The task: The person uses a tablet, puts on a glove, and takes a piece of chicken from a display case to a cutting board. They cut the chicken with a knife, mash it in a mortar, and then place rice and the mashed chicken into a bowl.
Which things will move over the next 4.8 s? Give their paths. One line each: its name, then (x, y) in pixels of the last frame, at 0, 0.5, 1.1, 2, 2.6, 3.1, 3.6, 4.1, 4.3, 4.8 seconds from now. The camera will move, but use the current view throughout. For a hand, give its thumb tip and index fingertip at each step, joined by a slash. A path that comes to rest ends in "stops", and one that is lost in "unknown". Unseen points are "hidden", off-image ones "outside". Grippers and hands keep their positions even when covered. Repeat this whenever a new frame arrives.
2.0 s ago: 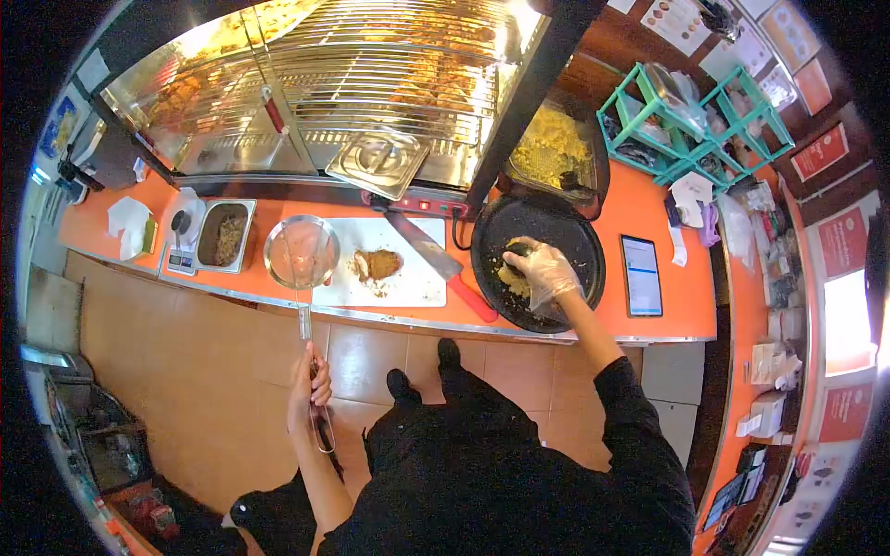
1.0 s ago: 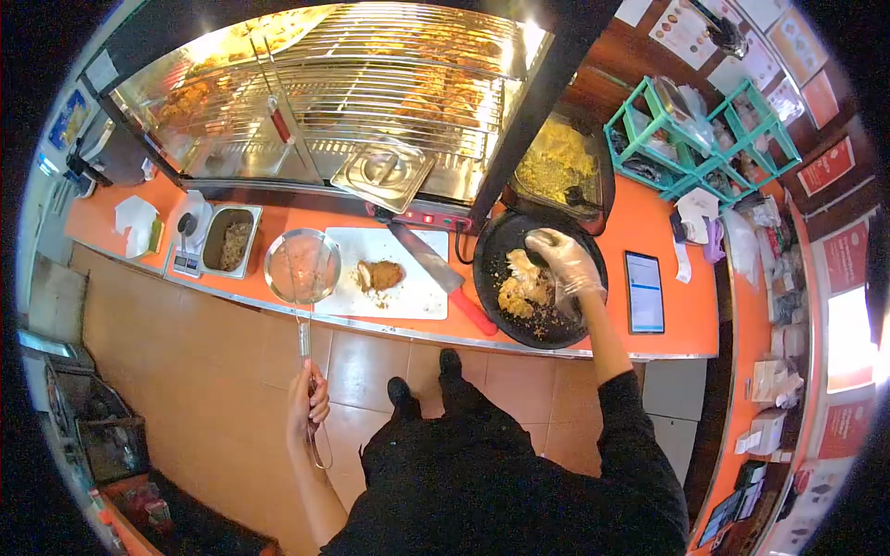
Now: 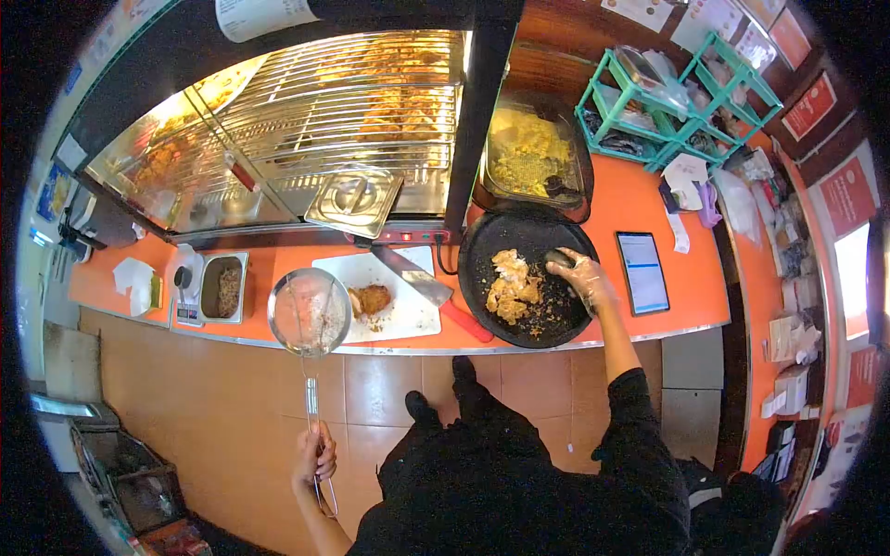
metal mesh strainer with long handle: (310, 314) (545, 252) (593, 247) (614, 250) (570, 247) stops
black stone pestle: (574, 279) (587, 289) (603, 302) stops
left hand: (313, 423)/(326, 444) (496, 343)/(494, 374) (622, 307)/(629, 324) (639, 333)/(637, 317) (606, 355)/(614, 360) (662, 350)/(656, 313) (630, 298)/(630, 276) (630, 240)/(635, 238) (596, 224)/(599, 223) (594, 265)/(591, 279)
right hand: (551, 267)/(563, 247) (602, 275)/(606, 272) (639, 300)/(631, 299) (628, 262)/(634, 274) (600, 285)/(603, 288) (648, 224)/(651, 227) (649, 239)/(654, 225) (629, 306)/(641, 279) (670, 308)/(665, 302) (655, 313)/(678, 300)

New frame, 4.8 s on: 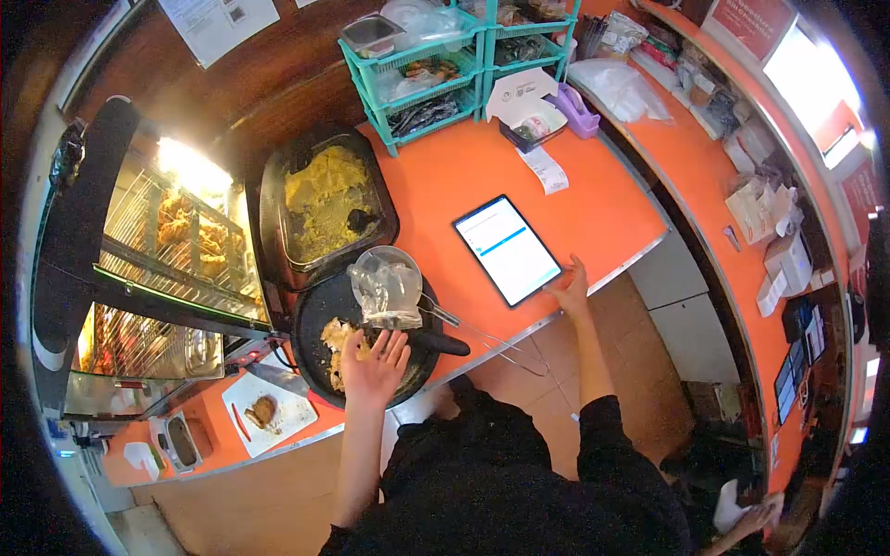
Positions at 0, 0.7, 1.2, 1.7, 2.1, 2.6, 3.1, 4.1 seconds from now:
black tablet: (508, 250) (508, 250) (504, 252) (502, 253) (513, 255) (505, 215) (320, 380) (316, 421)
left hand: (358, 330)/(388, 328) (404, 431)/(410, 448) (498, 274)/(490, 288) (496, 280)/(502, 285) (505, 268)/(505, 278) (502, 274)/(469, 241) (324, 433)/(304, 405) (291, 469)/(307, 430)
right hand: (543, 288)/(571, 254) (518, 247)/(546, 228) (529, 249)/(549, 242) (515, 241)/(554, 235) (536, 233)/(544, 247) (584, 220)/(554, 223) (366, 438)/(369, 368) (347, 472)/(356, 397)

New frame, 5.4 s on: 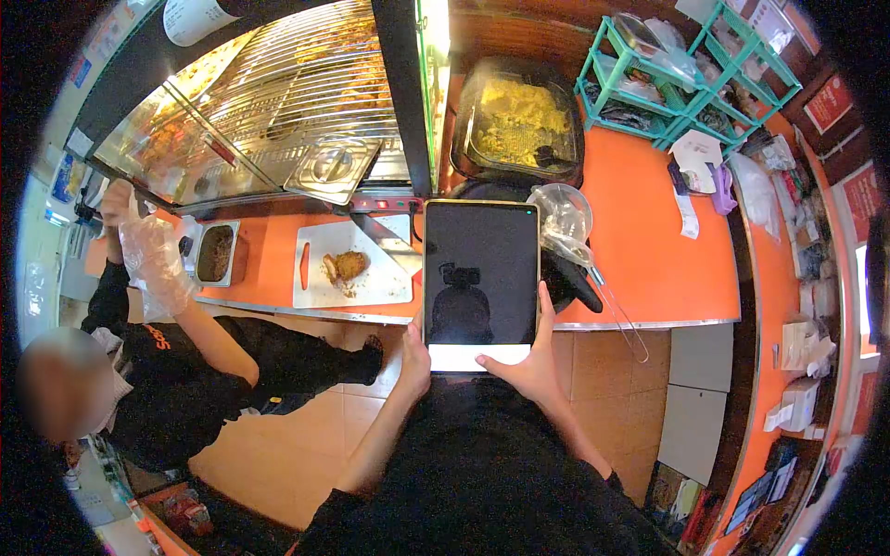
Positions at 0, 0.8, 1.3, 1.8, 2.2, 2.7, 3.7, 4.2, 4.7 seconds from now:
black tablet: (481, 288) (479, 287) (478, 288) (478, 287) (471, 294) (468, 296) (468, 297) (467, 298) (399, 297)
left hand: (406, 319)/(431, 304) (408, 320)/(430, 303) (410, 321)/(430, 306) (412, 319)/(429, 302) (409, 324)/(424, 309) (406, 326)/(419, 309) (403, 328)/(420, 311) (404, 330)/(418, 311) (353, 339)/(373, 325)

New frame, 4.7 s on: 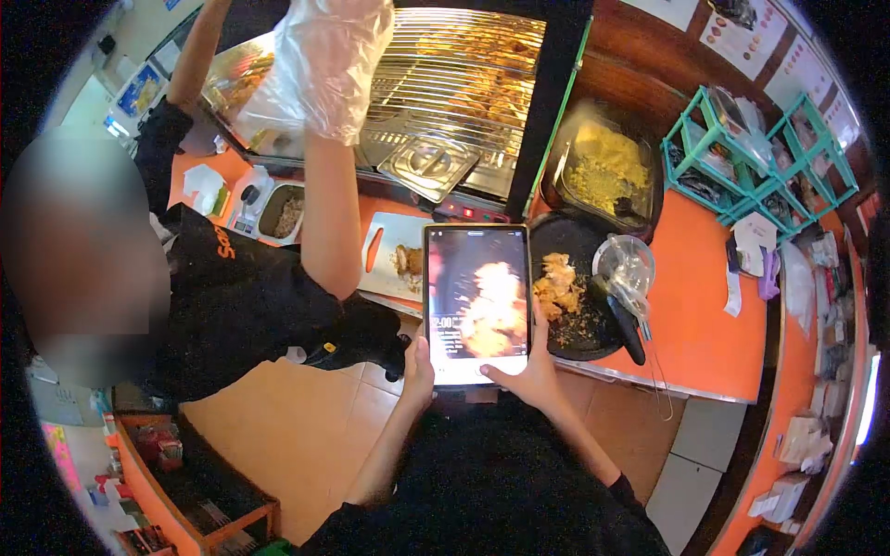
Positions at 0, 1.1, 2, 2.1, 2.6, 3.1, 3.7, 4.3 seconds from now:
black tablet: (478, 306) (396, 310) (396, 310) (395, 310) (392, 305) (342, 241) (293, 218) (278, 227)
left hand: (420, 334)/(438, 325) (360, 348)/(373, 332) (359, 346)/(370, 328) (360, 346)/(371, 328) (363, 341)/(369, 325) (361, 290)/(354, 286) (311, 258)/(304, 255) (277, 276)/(290, 265)
right hand: (484, 369)/(537, 300) (417, 355)/(442, 288) (414, 362)/(442, 289) (413, 363)/(441, 289) (412, 340)/(435, 282) (356, 232)/(363, 204) (315, 187)/(317, 172) (294, 236)/(283, 182)

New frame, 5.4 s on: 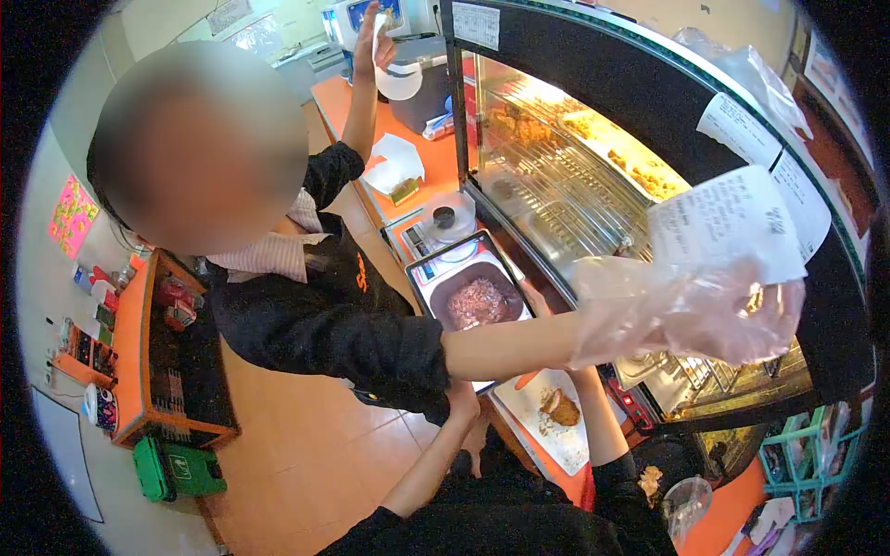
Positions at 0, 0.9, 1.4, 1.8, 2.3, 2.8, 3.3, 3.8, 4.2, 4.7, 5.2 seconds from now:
black tablet: (474, 309) (495, 354) (517, 450) (604, 542) outside (684, 550) (689, 544) stops
left hand: (455, 363)/(452, 352) (466, 389)/(458, 370) (472, 467)/(477, 441) (561, 545)/(581, 517) (658, 551)/(666, 543) (690, 539)/(695, 527) (683, 549)/(707, 535) outside outside outside outside
right hand: (530, 348)/(519, 326) (526, 377)/(534, 355) (538, 483)/(540, 470) outside outside outside (703, 554)/outside (698, 553)/(707, 539) (697, 540)/(700, 533) (657, 546)/(654, 540) (663, 531)/(654, 526)

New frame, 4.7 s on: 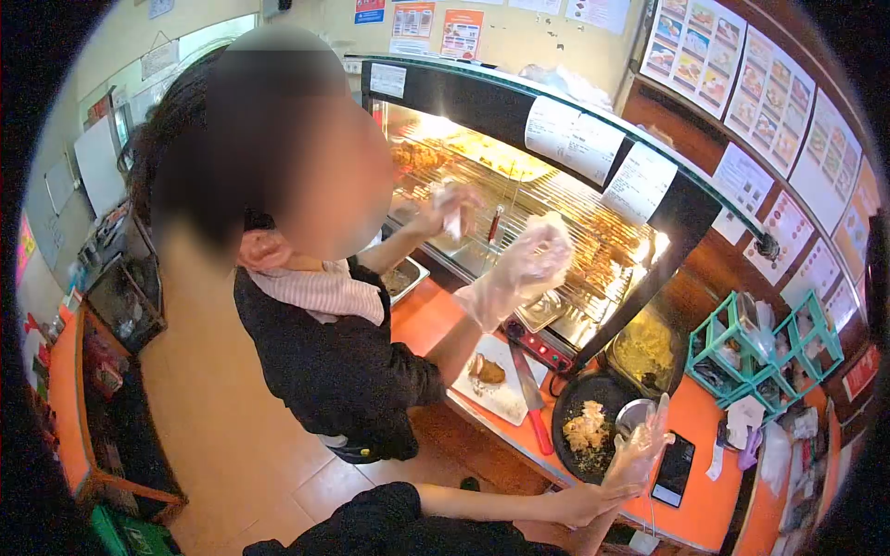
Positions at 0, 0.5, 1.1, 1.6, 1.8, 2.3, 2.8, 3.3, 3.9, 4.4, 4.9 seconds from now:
mashed fried chicken: (585, 428) (585, 428) (585, 428) (585, 422) (586, 422) (586, 418) (585, 412) (590, 405) stops
left hand: (598, 509)/(636, 485) (577, 512)/(610, 502) (579, 468)/(568, 464) (554, 471)/(556, 469) (552, 476)/(555, 474) (547, 480)/(548, 479) (547, 488)/(551, 484) (538, 489)/(540, 485) (533, 484)/(534, 483) (535, 480)/(535, 477) (541, 488)/(546, 482)
right hand: (630, 450)/(625, 447) (627, 433)/(616, 434) (619, 404)/(615, 406) (574, 436)/(589, 421) (573, 431)/(593, 409) (570, 423)/(597, 402) (574, 411)/(593, 394) (575, 405)/(601, 385) (576, 406)/(592, 394) (577, 402)/(592, 386) (578, 397)/(587, 395)

